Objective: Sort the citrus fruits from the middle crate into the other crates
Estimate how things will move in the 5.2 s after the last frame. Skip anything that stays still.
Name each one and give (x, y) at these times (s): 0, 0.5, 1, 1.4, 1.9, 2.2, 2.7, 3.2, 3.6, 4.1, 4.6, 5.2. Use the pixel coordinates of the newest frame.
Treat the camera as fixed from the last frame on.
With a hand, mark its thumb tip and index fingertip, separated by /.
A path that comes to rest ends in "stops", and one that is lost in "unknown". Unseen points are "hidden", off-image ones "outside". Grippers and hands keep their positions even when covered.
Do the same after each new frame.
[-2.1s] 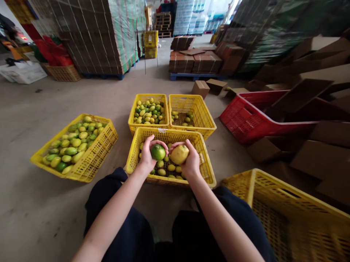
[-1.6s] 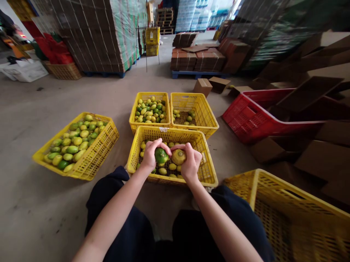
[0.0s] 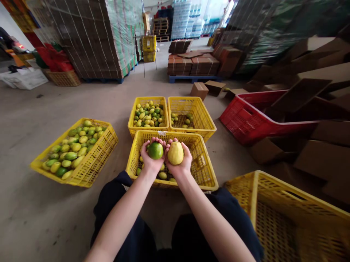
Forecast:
dark green citrus fruit: (155, 151) (159, 153) (158, 149) (157, 148) (157, 149) (153, 150) (152, 159) (152, 141) (156, 142) (155, 146) (155, 148) (160, 150)
large yellow lemon: (176, 153) (179, 154) (174, 153) (176, 152) (178, 146) (179, 152) (180, 159) (177, 146) (182, 149) (181, 150) (185, 151) (181, 151)
left hand: (151, 142)/(153, 140) (155, 142)/(156, 143) (150, 145)/(155, 141) (151, 145)/(156, 141) (151, 140)/(156, 140) (149, 139)/(153, 140) (151, 138)/(153, 154) (149, 139)/(156, 132) (152, 133)/(159, 132) (149, 134)/(158, 136) (155, 137)/(158, 135) (157, 139)/(162, 136)
right hand: (180, 143)/(177, 140) (182, 144)/(180, 142) (178, 148)/(175, 145) (181, 147)/(175, 145) (184, 141)/(178, 140) (180, 140)/(176, 144) (176, 144)/(173, 152) (184, 138)/(178, 137) (184, 140)/(180, 141) (186, 138)/(179, 142) (188, 142)/(182, 137) (184, 141)/(182, 139)

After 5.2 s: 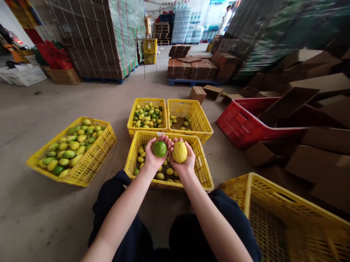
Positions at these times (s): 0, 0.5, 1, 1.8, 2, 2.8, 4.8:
dark green citrus fruit: (159, 149) (168, 184) hidden hidden hidden hidden hidden
large yellow lemon: (179, 151) (202, 152) (209, 152) (179, 161) (192, 122) hidden hidden
left hand: (157, 139)/(161, 136) (171, 177)/(172, 180) (154, 120)/(151, 121) (146, 162)/(143, 161) (145, 161)/(142, 161) (147, 167)/(147, 168) (174, 182)/(173, 178)
right hand: (182, 142)/(181, 139) (205, 144)/(203, 140) (213, 145)/(212, 139) (175, 153)/(173, 154) (182, 141)/(179, 142) (170, 158)/(170, 158) (202, 151)/(201, 153)

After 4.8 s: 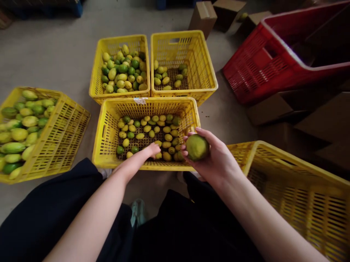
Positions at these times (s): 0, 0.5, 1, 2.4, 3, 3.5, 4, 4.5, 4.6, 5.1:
yellow-green lemon: (197, 147) (175, 132) (145, 143) (127, 157) (134, 159) (138, 152) (142, 164) (120, 138) (117, 137) (92, 144)
large rough yellow-green lemon: hidden (122, 115) (106, 135) (84, 154) (105, 145) (105, 144) (93, 153) (111, 158) (110, 164) (120, 159)
left hand: (161, 157)/(160, 153) (124, 131)/(125, 107) (89, 119)/(124, 133) (107, 173)/(92, 133) (86, 122)/(114, 132) (91, 126)/(114, 124) (91, 130)/(90, 135) (105, 136)/(124, 121) (104, 132)/(122, 123) (86, 125)/(93, 134)
right hand: (194, 128)/(192, 132) (186, 124)/(175, 113) (152, 127)/(135, 143) (116, 170)/(126, 139) (128, 144)/(134, 136) (136, 137)/(130, 141) (139, 136)/(130, 142) (86, 179)/(106, 131) (85, 183)/(98, 144) (108, 165)/(110, 137)

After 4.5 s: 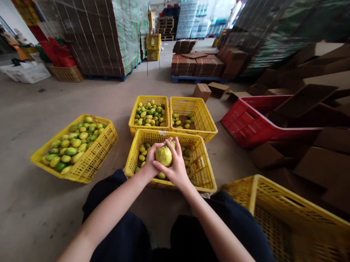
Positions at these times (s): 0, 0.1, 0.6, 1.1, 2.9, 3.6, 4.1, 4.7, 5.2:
yellow-green lemon: (173, 145) (170, 145) (155, 147) (161, 150) (167, 152) (166, 144) (163, 150) (164, 152) (162, 154)
large rough yellow-green lemon: (164, 156) (163, 159) (175, 152) (174, 154) (182, 158) (188, 154) (184, 157) stops
left hand: (162, 144)/(171, 139) (161, 142)/(171, 140) (154, 138)/(159, 141) (159, 138)/(164, 145) (168, 144)/(170, 147) (161, 140)/(169, 138) (161, 138)/(170, 143) (161, 140)/(170, 147) (161, 140)/(167, 148)
right hand: (153, 163)/(163, 142) (152, 165)/(160, 147) (167, 156)/(174, 142) (168, 157)/(171, 145) (182, 148)/(179, 156) (192, 148)/(189, 148) (189, 144)/(184, 147) (190, 145)/(187, 149) (189, 144)/(182, 149)

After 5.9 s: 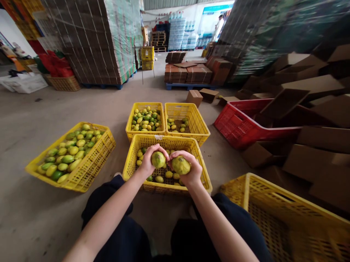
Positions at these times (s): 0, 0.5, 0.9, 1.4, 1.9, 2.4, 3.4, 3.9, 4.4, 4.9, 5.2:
yellow-green lemon: (158, 159) (156, 151) (157, 150) (159, 143) (161, 147) (161, 143) (161, 141) (162, 140) (159, 143) (161, 142) (161, 145)
large rough yellow-green lemon: (181, 165) (176, 155) (177, 157) (180, 146) (176, 146) (178, 145) (177, 146) (176, 145) (176, 147) (178, 145) (179, 145)
left hand: (159, 144)/(166, 156) (150, 144)/(157, 143) (152, 145)/(160, 145) (165, 147)/(158, 138) (167, 152)/(162, 141) (164, 147)/(159, 139) (159, 141)/(160, 139) (158, 141)/(156, 140) (157, 139)/(161, 140) (158, 141)/(160, 140) (168, 152)/(159, 139)
right hand: (183, 155)/(175, 157) (179, 149)/(175, 150) (180, 151)/(175, 151) (174, 148)/(181, 140) (171, 152)/(178, 140) (173, 149)/(185, 143) (181, 143)/(175, 142) (183, 144)/(179, 142) (178, 146)/(173, 143) (180, 146)/(179, 143) (173, 151)/(182, 140)

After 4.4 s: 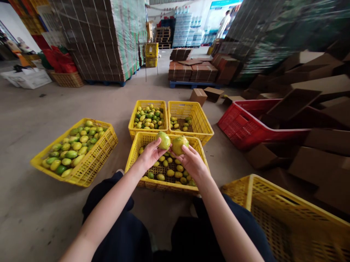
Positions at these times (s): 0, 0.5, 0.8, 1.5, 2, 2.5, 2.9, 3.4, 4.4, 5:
yellow-green lemon: (163, 141) (165, 140) (165, 143) (164, 143) (164, 145) (156, 149) (159, 161) (156, 149) stops
large rough yellow-green lemon: (180, 146) (182, 143) (183, 144) (180, 148) (178, 151) (183, 157) (185, 164) (179, 151) (185, 155) (182, 154)
left hand: (161, 137)/(165, 138) (162, 139)/(164, 138) (172, 150)/(163, 138) (165, 140)/(164, 140) (159, 141)/(163, 140) (156, 140)/(159, 140) (167, 147)/(164, 159) (156, 140)/(162, 141) (153, 141)/(158, 132) (156, 140)/(162, 132)
right hand: (182, 145)/(177, 142) (184, 144)/(184, 142) (178, 149)/(187, 138) (180, 145)/(181, 145) (183, 146)/(178, 145) (185, 146)/(178, 147) (185, 153)/(177, 159) (182, 143)/(174, 144) (191, 147)/(187, 139) (186, 145)/(183, 139)

